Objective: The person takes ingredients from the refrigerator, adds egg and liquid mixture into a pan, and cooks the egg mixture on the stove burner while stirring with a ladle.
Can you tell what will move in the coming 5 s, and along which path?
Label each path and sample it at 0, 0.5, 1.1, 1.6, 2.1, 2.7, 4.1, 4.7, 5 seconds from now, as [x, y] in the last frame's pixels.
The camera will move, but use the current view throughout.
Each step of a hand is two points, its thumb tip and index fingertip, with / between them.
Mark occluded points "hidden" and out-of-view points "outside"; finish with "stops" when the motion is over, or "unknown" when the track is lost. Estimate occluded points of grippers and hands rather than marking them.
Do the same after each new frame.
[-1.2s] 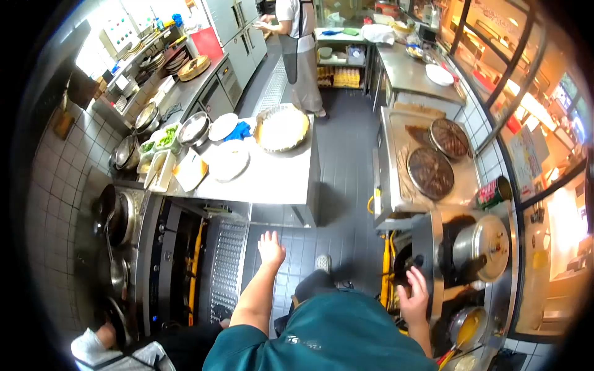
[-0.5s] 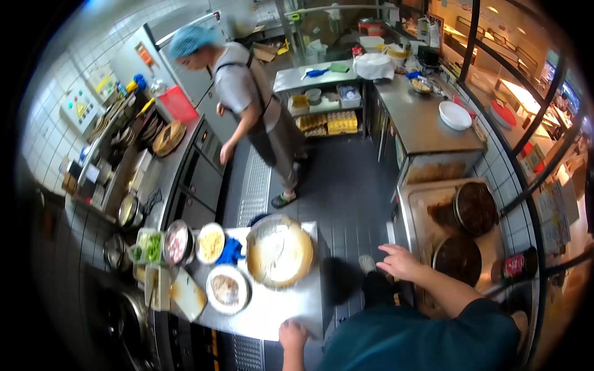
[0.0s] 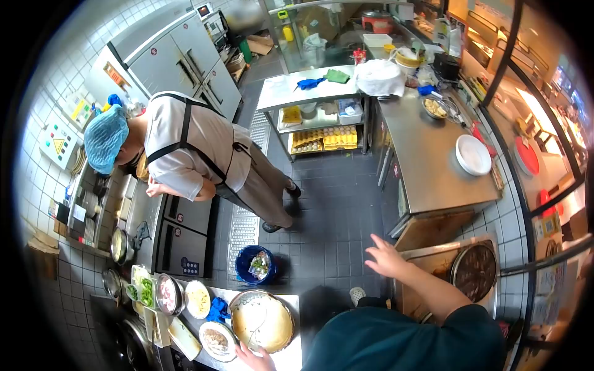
white paper order ticket: hidden hidden hidden hidden hidden hidden [58, 210] [87, 177] [85, 176]
left hand: [259, 344]/[244, 339] [259, 236]/[246, 224] [259, 213]/[247, 210] [222, 229]/[212, 232] [175, 226]/[170, 229] [162, 207]/[160, 211] [145, 230]/[145, 237] [137, 222]/[138, 225] [138, 218]/[138, 220]
right hand: [367, 264]/[368, 251] [329, 197]/[326, 185] [303, 158]/[298, 151] [208, 165]/[201, 162] [174, 176]/[170, 174] [132, 158]/[130, 158] [62, 207]/[61, 206] [88, 173]/[89, 174] [86, 171]/[88, 170]

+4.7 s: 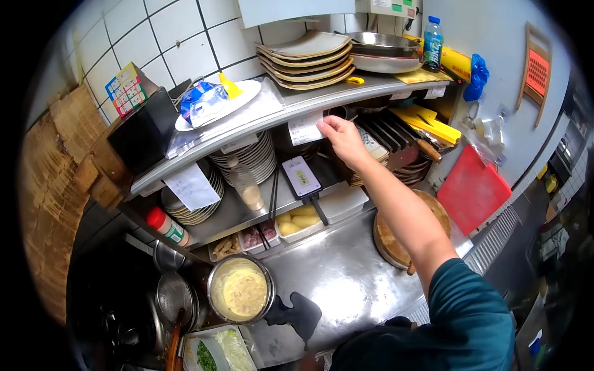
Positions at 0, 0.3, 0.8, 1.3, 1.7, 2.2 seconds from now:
left hand: [325, 358]/[317, 351] [333, 357]/[327, 349] [368, 335]/[365, 329] [480, 293]/[480, 285] [514, 261]/[515, 255] [520, 220]/[519, 215]
right hand: [318, 124]/[316, 127] [320, 120]/[324, 115] [456, 216]/[465, 192] [545, 259]/[554, 252] [555, 257]/[560, 252] [542, 160]/[539, 161]

